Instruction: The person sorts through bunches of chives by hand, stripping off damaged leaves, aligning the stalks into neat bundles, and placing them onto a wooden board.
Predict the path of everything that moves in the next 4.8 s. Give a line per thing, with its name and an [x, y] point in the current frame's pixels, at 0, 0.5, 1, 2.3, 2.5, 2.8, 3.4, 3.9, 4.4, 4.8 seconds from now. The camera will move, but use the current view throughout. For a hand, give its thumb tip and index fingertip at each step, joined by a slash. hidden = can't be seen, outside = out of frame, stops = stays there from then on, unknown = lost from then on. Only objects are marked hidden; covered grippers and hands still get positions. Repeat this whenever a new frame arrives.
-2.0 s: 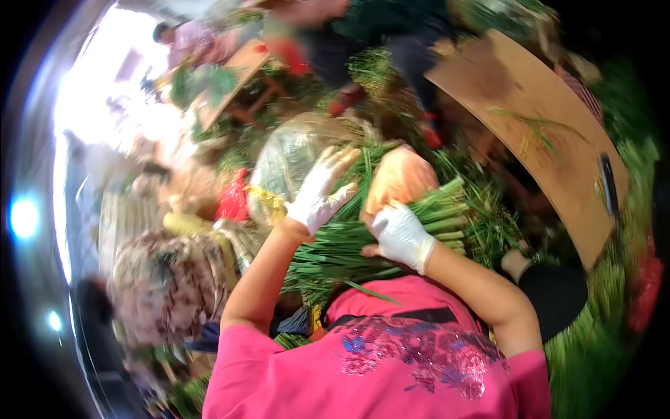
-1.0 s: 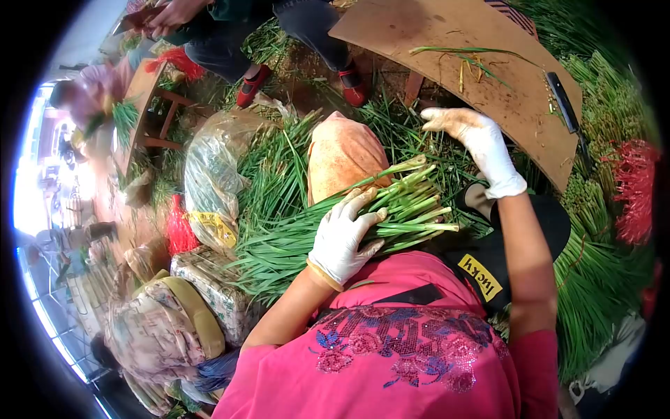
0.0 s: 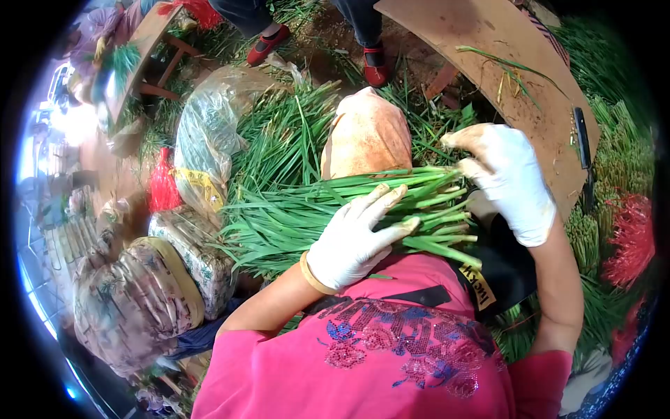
large bunch of green chives: [340, 212] [329, 212] [333, 211] [399, 206] [392, 215] [391, 204] [397, 198] [404, 198] [430, 184] [418, 185]
steel cleaver: [582, 139] [582, 139] [582, 139] [582, 139] [582, 139] [582, 139] [582, 139] [576, 142] [587, 142] [593, 125]
left hand: [384, 243]/[418, 221] [375, 251]/[386, 245] [379, 257]/[387, 247] [412, 190]/[411, 163] [406, 191]/[410, 171] [404, 191]/[397, 153] [408, 215]/[398, 151] [407, 205]/[398, 149] [417, 189]/[414, 143] [402, 191]/[401, 148]
right hand: [468, 161]/[460, 144] [403, 232]/[402, 226] [583, 111]/[558, 95] [455, 155]/[439, 124] [559, 85]/[546, 74] [566, 80]/[560, 63] [531, 128]/[524, 117] [585, 175]/[590, 164] [593, 172]/[597, 174] [597, 154]/[601, 151]

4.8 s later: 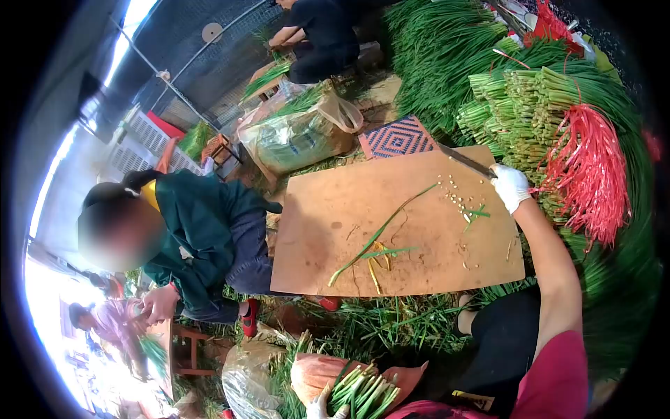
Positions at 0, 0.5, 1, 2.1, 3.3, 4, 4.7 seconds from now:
large bunch of green chives: [356, 396] [354, 401] [346, 409] stops
steel cleaver: [468, 162] [478, 184] [410, 190] [365, 202] [452, 237] stops
left hand: [347, 406]/[330, 386] [344, 409]/[326, 388] [347, 412]/[323, 392] [346, 412]/[323, 391] [360, 416]/[323, 389] [357, 408]/[326, 387] outside/[320, 390]
right hand: [493, 179]/[493, 170] [501, 208]/[500, 196] [438, 213]/[433, 204] [385, 225]/[382, 217] [369, 382]/[373, 373] [376, 379]/[377, 376] [471, 313]/[466, 292]

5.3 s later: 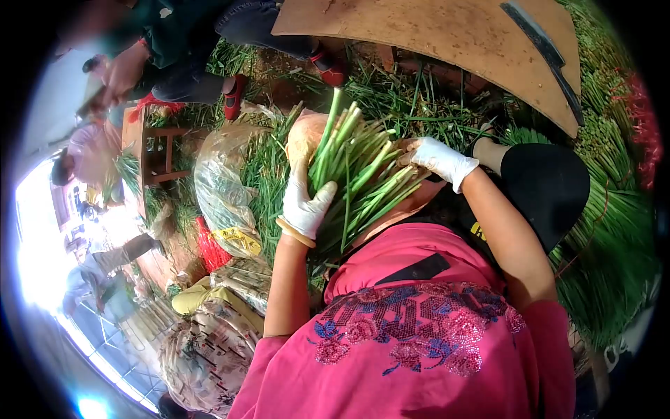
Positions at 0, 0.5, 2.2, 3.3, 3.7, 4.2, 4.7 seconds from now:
large bunch of green chives: [351, 189] [347, 194] hidden [321, 198] [345, 192] [339, 192] [338, 190]
short yellow-green leaf piece: hidden hidden hidden [477, 39] [470, 52] stops
small handful of chives: hidden hidden hidden hidden hidden [375, 172] [446, 132]

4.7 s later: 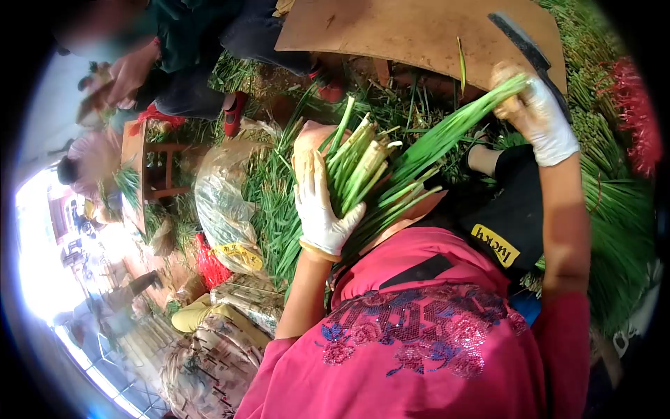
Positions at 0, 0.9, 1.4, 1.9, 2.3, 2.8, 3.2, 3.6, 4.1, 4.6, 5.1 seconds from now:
large bunch of green chives: [345, 194] [323, 189] [323, 189] [323, 189] [341, 202] [332, 199] [340, 198] [339, 195] [344, 194] [354, 195] [346, 204]
small handful of chives: [445, 134] [446, 107] [487, 120] [508, 131] hidden hidden hidden hidden hidden hidden hidden
left hand: [365, 203]/[316, 154] [454, 128]/[443, 113] [440, 37]/[445, 44] [59, 121]/[83, 76] [319, 180]/[307, 154] [376, 228]/[314, 164] [372, 216]/[318, 160] [369, 213]/[318, 156] [369, 216]/[320, 153] [355, 181]/[323, 132] [348, 187]/[322, 150]
right hand: [520, 72]/[497, 78] [457, 96]/[450, 84] [532, 81]/[522, 77] [539, 108]/[533, 107] [401, 107]/[391, 76] [401, 176]/[413, 161] [398, 148]/[397, 127] [391, 104]/[386, 93] [437, 91]/[446, 90] [436, 137]/[430, 133] [354, 187]/[350, 171]

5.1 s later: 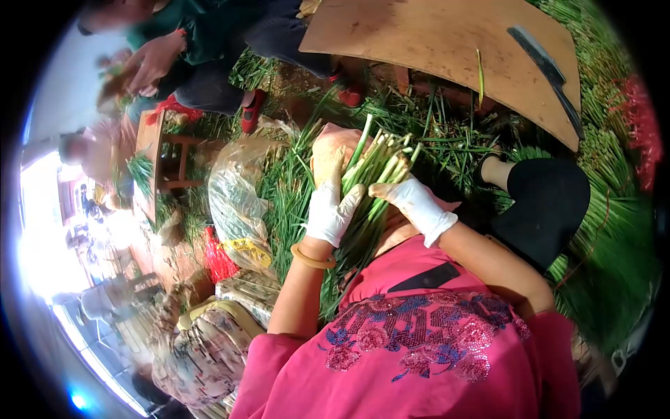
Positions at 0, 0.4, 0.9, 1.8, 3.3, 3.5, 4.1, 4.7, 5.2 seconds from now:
large bunch of green chives: [364, 204] [354, 195] [361, 188] hidden [482, 27] stops
single chive stalk: hidden hidden hidden [360, 205] [327, 95] [345, 61] hidden hidden hidden
left hand: [365, 189]/[342, 152] [376, 210]/[333, 158] [385, 212]/[329, 145] [435, 184]/[438, 170] [308, 73]/[320, 58] [319, 23]/[331, 7] [455, 62]/[439, 44] [457, 71]/[450, 71] [464, 71]/[455, 69]
right hand: [371, 190]/[368, 173] [347, 164]/[347, 146] [365, 133]/[365, 119] unknown

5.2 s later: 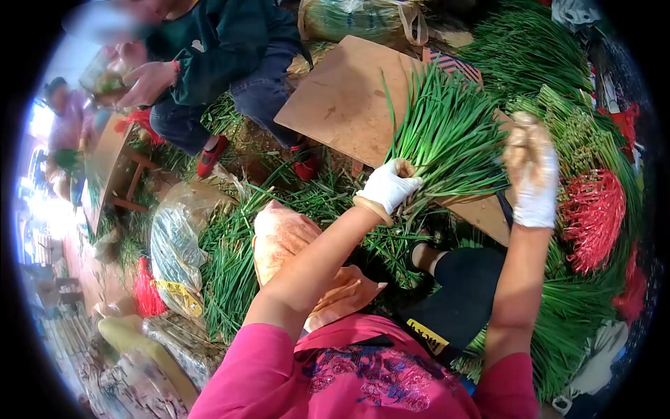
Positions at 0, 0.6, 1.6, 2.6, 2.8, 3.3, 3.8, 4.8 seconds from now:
large bunch of green chives: [440, 136] [440, 136] [440, 136] [440, 136] [440, 136] [440, 136] [451, 148] [432, 120]
left hand: [417, 180]/[410, 177] [404, 170]/[407, 169] [415, 166]/[410, 164] [428, 188]/[446, 150] [424, 182]/[446, 152] [427, 186]/[448, 154] [417, 159]/[404, 130] [450, 185]/[459, 155]
right hand: [528, 127]/[517, 114] [611, 146]/[601, 118] [432, 174]/[444, 171] [460, 217]/[465, 218] [446, 198]/[458, 194] [504, 173]/[498, 169] [463, 186]/[462, 195] [432, 52]/[434, 51]

